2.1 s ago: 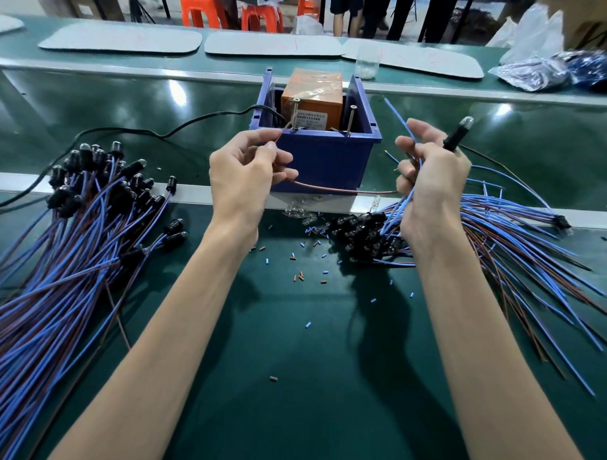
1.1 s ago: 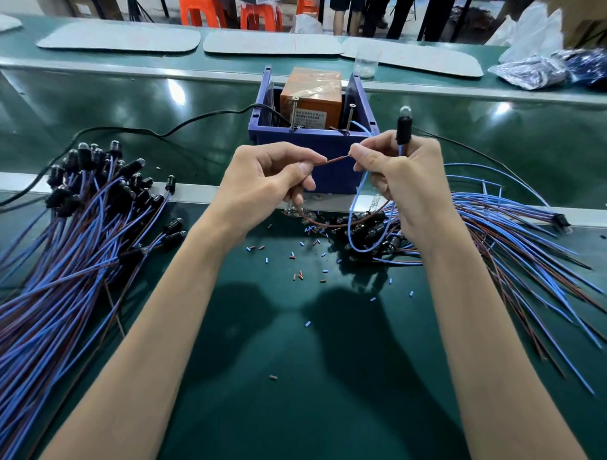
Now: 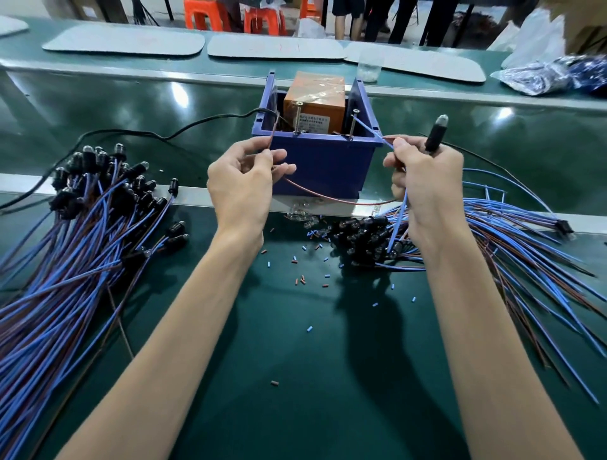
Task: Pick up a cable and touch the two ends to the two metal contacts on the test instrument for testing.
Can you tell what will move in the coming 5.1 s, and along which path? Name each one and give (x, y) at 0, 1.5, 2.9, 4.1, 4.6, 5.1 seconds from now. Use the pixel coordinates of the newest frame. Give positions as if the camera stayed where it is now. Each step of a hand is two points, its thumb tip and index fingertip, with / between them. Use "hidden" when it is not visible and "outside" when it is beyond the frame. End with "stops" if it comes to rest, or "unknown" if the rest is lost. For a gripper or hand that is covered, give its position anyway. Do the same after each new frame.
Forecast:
blue and brown cable with bulb socket: (436, 136) (421, 140) (437, 132) (394, 213) (389, 215) hidden
blue and brown cable with bulb socket: (176, 242) (176, 242) (176, 242) (176, 242) (177, 212) (247, 94)
left hand: (263, 152)/(272, 142) (277, 164)/(288, 148) (280, 162)/(297, 151) (181, 258)/(178, 242) (181, 227)/(176, 221) (268, 113)/(249, 102)
right hand: (397, 143)/(386, 140) (386, 156)/(372, 144) (397, 139)/(377, 144) (403, 217)/(379, 204) (405, 210)/(371, 199) (272, 189)/(266, 136)

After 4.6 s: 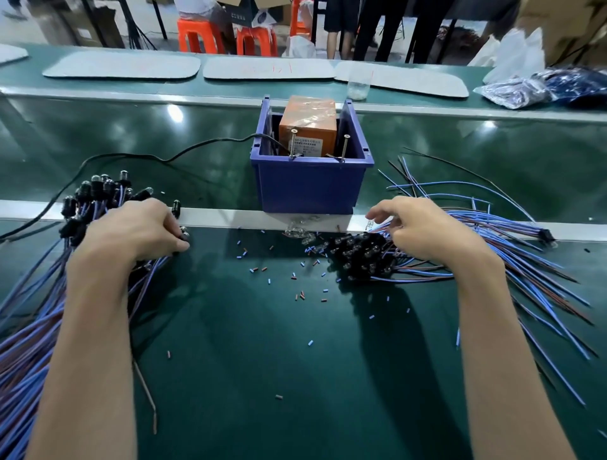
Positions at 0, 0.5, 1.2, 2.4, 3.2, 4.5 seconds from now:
blue and brown cable with bulb socket: (183, 235) (252, 137) (419, 156) (398, 150) (387, 159) (372, 164)
left hand: (185, 248)/(181, 242) (268, 146)/(250, 138) (300, 166)/(317, 199) (305, 179)/(307, 215) (312, 187)/(307, 219) (324, 189)/(311, 225)
right hand: (397, 226)/(364, 216) (273, 212)/(266, 164) (362, 144)/(342, 142) (328, 174)/(326, 180) (325, 187)/(323, 191) (332, 187)/(319, 168)

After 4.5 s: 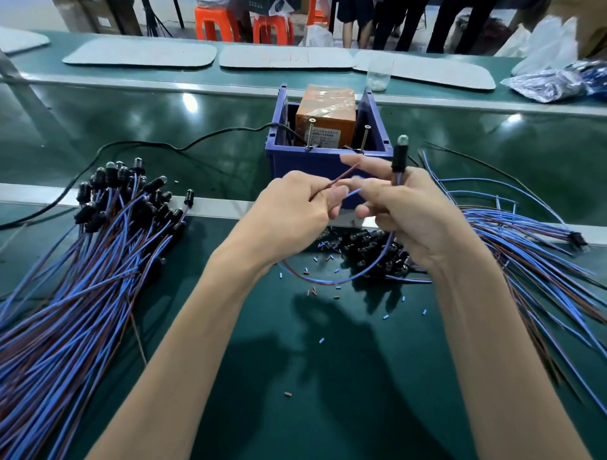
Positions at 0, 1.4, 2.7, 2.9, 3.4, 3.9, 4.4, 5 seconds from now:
blue and brown cable with bulb socket: (399, 156) (369, 162) (462, 166) (455, 166) (451, 167) stops
left hand: (344, 183)/(329, 220) (302, 152)/(325, 157) (263, 159)/(276, 143) (273, 161)/(279, 145) (279, 171)/(288, 153) (277, 172)/(287, 152) (276, 176)/(295, 158) (274, 176)/(297, 163)
right hand: (352, 180)/(339, 161) (334, 157)/(309, 166) (404, 171)/(396, 158) (398, 175)/(393, 157) (398, 177)/(391, 160) (393, 179)/(386, 163) (394, 181)/(384, 166) (395, 183)/(385, 170)

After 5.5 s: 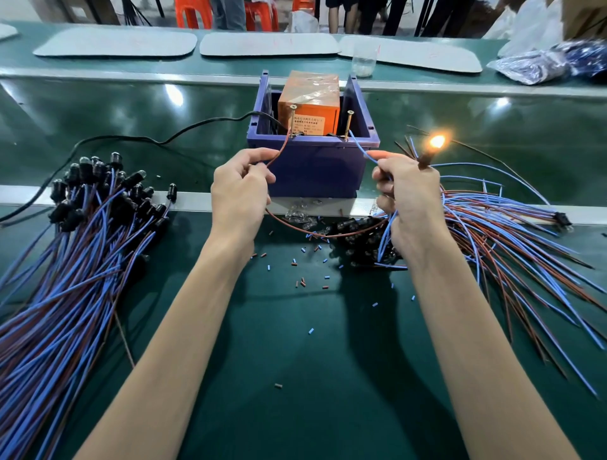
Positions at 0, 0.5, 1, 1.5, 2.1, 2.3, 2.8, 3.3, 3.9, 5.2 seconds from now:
blue and brown cable with bulb socket: (430, 153) (426, 150) (458, 148) (422, 181) (393, 208) (403, 214) hidden hidden hidden hidden
blue and brown cable with bulb socket: (172, 193) (172, 193) (172, 193) (172, 193) (172, 193) (172, 193) (184, 195) (192, 199) (213, 93) (489, 96)
left hand: (258, 166)/(281, 151) (260, 166)/(283, 151) (237, 164)/(256, 162) (188, 226)/(171, 217) (187, 219)/(164, 212) (184, 214)/(174, 210) (175, 207)/(170, 205) (180, 208)/(185, 207) (199, 104)/(206, 124) (282, 122)/(280, 162)
right hand: (380, 167)/(369, 156) (377, 167)/(365, 156) (422, 126)/(369, 161) unknown

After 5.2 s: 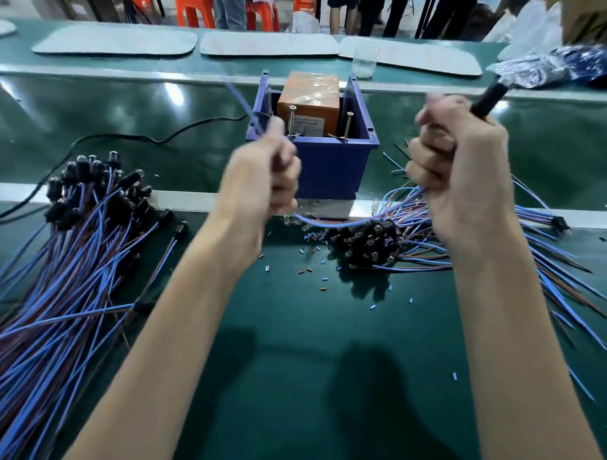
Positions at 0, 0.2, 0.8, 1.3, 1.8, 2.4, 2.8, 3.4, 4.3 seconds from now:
blue and brown cable with bulb socket: (489, 99) (460, 107) (449, 108) (453, 109) (456, 114) (423, 123) (409, 121) (409, 134) (376, 117)
left hand: (281, 122)/(278, 163) (345, 175)/(323, 205) (343, 207)/(317, 225) (338, 152)/(340, 184) (338, 157)/(336, 189) (334, 158)/(323, 191) (301, 147)/(298, 182) (302, 140)/(306, 175) (302, 129)/(305, 143)
right hand: (422, 99)/(427, 124) (375, 122)/(363, 133) (351, 136)/(355, 141) (353, 141)/(355, 138) (354, 152)/(357, 147) (346, 158)/(354, 167) (352, 158)/(355, 165) (341, 149)/(334, 170) (310, 156)/(306, 155)

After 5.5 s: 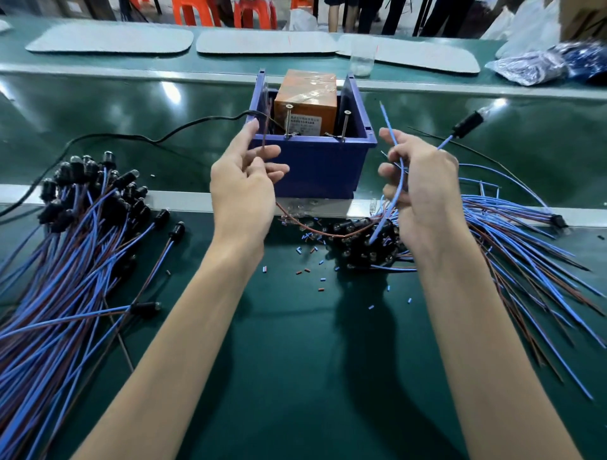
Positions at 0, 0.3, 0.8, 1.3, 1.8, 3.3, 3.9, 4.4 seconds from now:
blue and brown cable with bulb socket: (469, 124) (459, 132) (446, 130) (439, 132) stops
left hand: (251, 167)/(258, 127) (258, 165)/(272, 153) (271, 167)/(264, 148) (260, 171)/(274, 154) (245, 173)/(267, 159) (247, 174)/(270, 161) (256, 164)/(273, 159) (267, 160)/(286, 156)
right hand: (392, 154)/(377, 133) (380, 147)/(378, 142) (377, 157)/(372, 146) (378, 161)/(364, 148) (377, 169)/(365, 153) (382, 176)/(370, 161) (380, 175)/(367, 159) (372, 157)/(366, 154)

